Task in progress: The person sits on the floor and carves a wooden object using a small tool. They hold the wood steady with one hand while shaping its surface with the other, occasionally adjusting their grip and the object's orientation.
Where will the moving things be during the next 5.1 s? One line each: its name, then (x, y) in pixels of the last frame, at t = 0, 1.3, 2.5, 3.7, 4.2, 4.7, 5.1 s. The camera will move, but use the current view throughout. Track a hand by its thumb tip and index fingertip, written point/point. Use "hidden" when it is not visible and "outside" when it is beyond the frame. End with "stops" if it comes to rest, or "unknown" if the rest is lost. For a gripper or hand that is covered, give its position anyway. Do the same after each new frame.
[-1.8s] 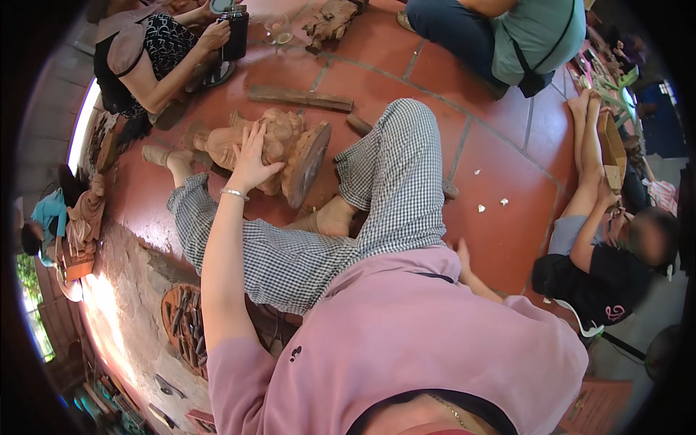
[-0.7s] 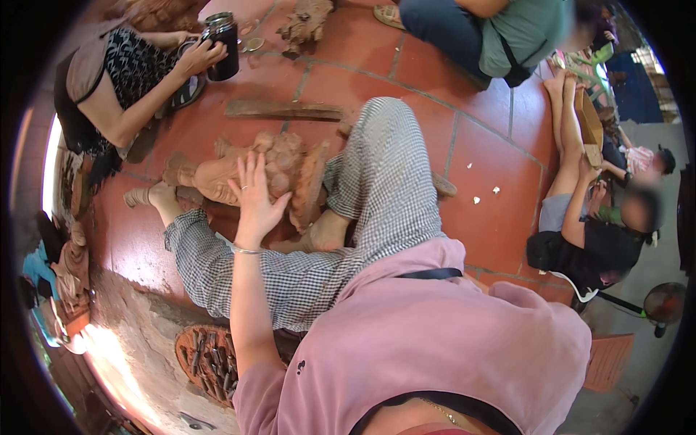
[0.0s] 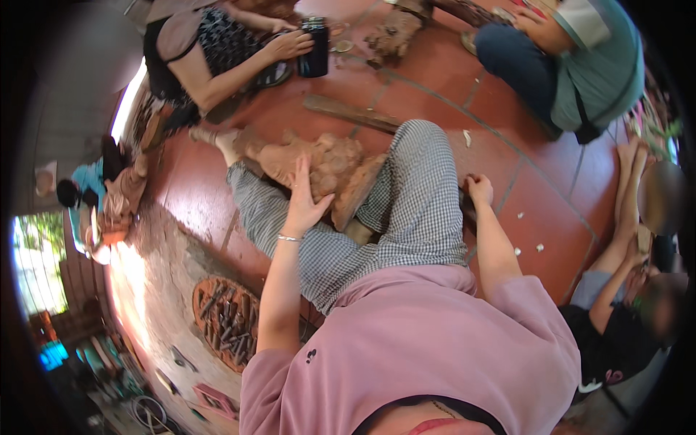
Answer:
small brown piece of sandpaper: (469, 181) (338, 167) hidden hidden hidden hidden hidden
left hand: (332, 197)/(306, 157) (284, 140)/(274, 143) stops
right hand: (468, 176)/(474, 179) (341, 168)/(340, 162) (345, 175)/(340, 166) (337, 176)/(327, 172) (327, 178)/(319, 174) stops

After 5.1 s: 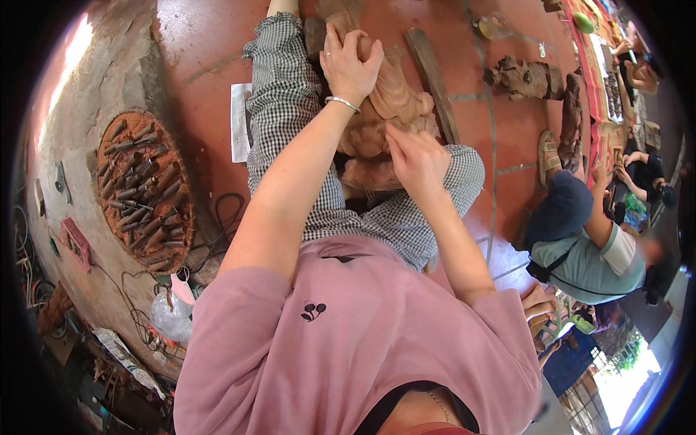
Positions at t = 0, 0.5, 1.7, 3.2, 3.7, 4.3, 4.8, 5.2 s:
carved wooden statue: (380, 97) (382, 96) (381, 98) (364, 98) stops
small brown piece of sandpaper: hidden hidden hidden hidden (420, 137) (393, 138) (369, 141) hidden
left hand: (380, 45)/(363, 34) (378, 44)/(364, 34) (381, 45)/(366, 33) (301, 51)/(297, 15) (371, 46)/(370, 46) stops
right hand: (389, 138)/(389, 129) (382, 136)/(383, 123) (390, 149)/(376, 135) (419, 134)/(426, 116) (422, 146)/(425, 132) (376, 148)/(363, 133) (388, 158)/(375, 139) (379, 149)/(375, 135)

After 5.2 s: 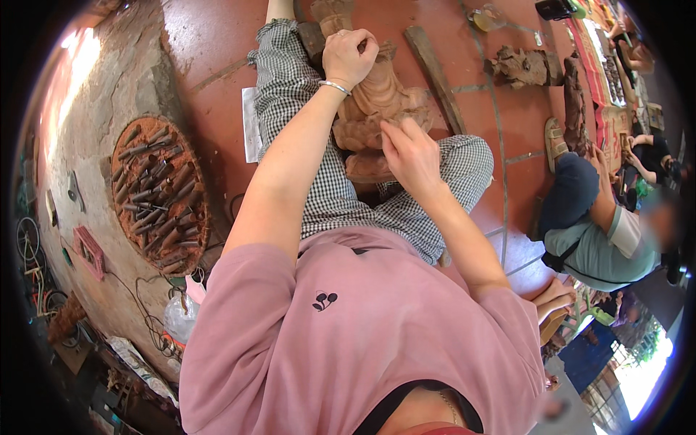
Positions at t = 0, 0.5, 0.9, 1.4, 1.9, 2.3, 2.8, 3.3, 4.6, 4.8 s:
carved wooden statue: (373, 94) (373, 94) (372, 93) (373, 93) (372, 93) (374, 99) (363, 97) (368, 95) (358, 89) (357, 87)
small brown piece of sandpaper: hidden hidden hidden hidden (395, 105) (387, 103) (386, 101) (386, 99) (371, 104) (371, 95)
left hand: (371, 41)/(371, 45) (371, 40)/(373, 45) (370, 42)/(371, 46) (370, 41)/(371, 45) (371, 41)/(372, 45) (372, 43)/(372, 46) (362, 44)/(363, 48) (364, 45)/(365, 48) (322, 59)/(310, 21) (322, 56)/(309, 18)
right hand: (388, 137)/(383, 124) (377, 132)/(377, 122) (379, 135)/(380, 122) (385, 146)/(383, 133) (402, 115)/(398, 105) (393, 105)/(389, 100) (377, 107)/(373, 102) (393, 107)/(391, 101) (381, 105)/(377, 96) (379, 99)/(376, 91)

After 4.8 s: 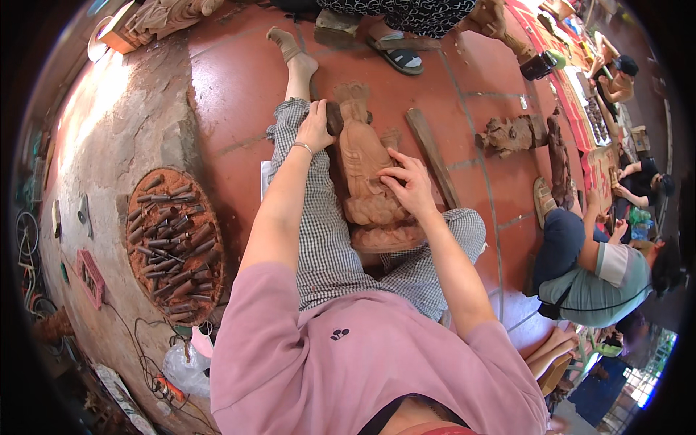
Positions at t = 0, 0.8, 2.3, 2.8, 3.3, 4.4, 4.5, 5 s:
small brown piece of sandpaper: (377, 177) (373, 178) (370, 169) (419, 171) (384, 185) (372, 183) (380, 184) hidden
left hand: (334, 137)/(324, 99) (378, 127)/(378, 129) (378, 127)/(379, 129) (377, 127)/(377, 128) (376, 127)/(376, 128) (373, 129)/(372, 129) stops
right hand: (384, 181)/(382, 173) (380, 181)/(376, 176) (379, 173)/(376, 168) (415, 176)/(422, 168) (398, 186)/(395, 183) (384, 188)/(376, 183) (394, 188)/(389, 183) (391, 186)/(392, 182)

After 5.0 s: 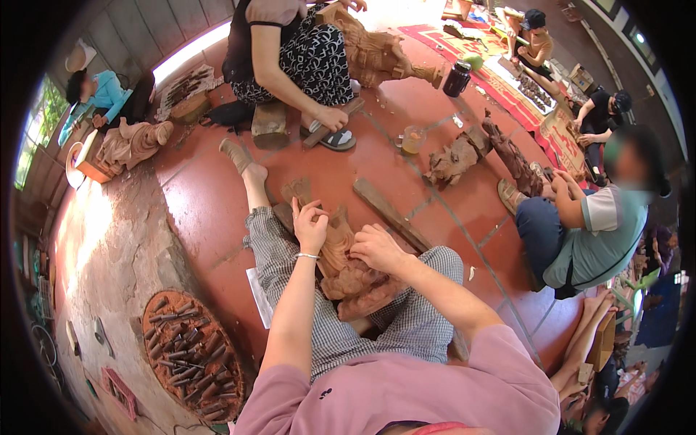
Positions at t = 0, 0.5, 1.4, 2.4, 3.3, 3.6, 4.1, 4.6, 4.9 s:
right hand: (355, 257)/(355, 254) (344, 263)/(345, 261) (338, 261)/(339, 258) (339, 259)/(341, 255) (340, 259)/(341, 256) (341, 258)/(342, 255) (342, 263)/(342, 258) (352, 267)/(349, 265) (346, 267)/(343, 265)

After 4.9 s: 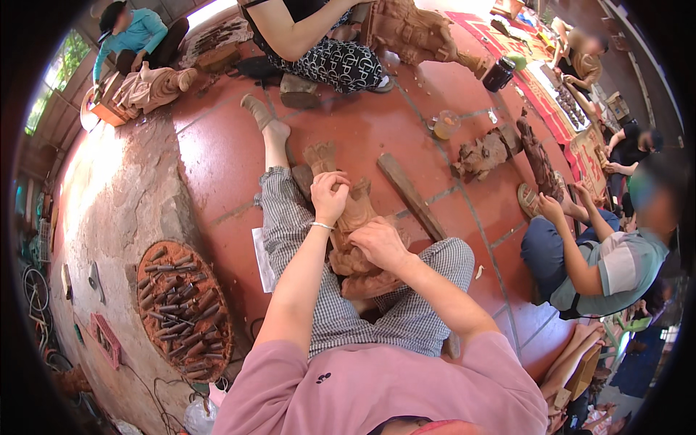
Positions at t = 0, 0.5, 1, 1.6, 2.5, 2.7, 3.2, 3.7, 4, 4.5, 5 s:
left hand: (343, 185)/(345, 186) (341, 185)/(344, 183) (344, 186)/(345, 186) (344, 183)/(347, 176) (345, 182)/(347, 176) (348, 182)/(350, 177) (341, 185)/(344, 178) (334, 181)/(337, 175) (346, 202)/(345, 200) (347, 212)/(340, 212) (346, 227)/(345, 221)
right hand: (359, 244)/(356, 241) (355, 241)/(354, 239) (363, 240)/(362, 238) (363, 239)/(361, 236) (365, 236)/(360, 233) (377, 234)/(371, 233) (359, 238)/(356, 236) (349, 232)/(351, 224) (354, 225)/(358, 214) (360, 218)/(366, 204) (364, 212)/(366, 212)

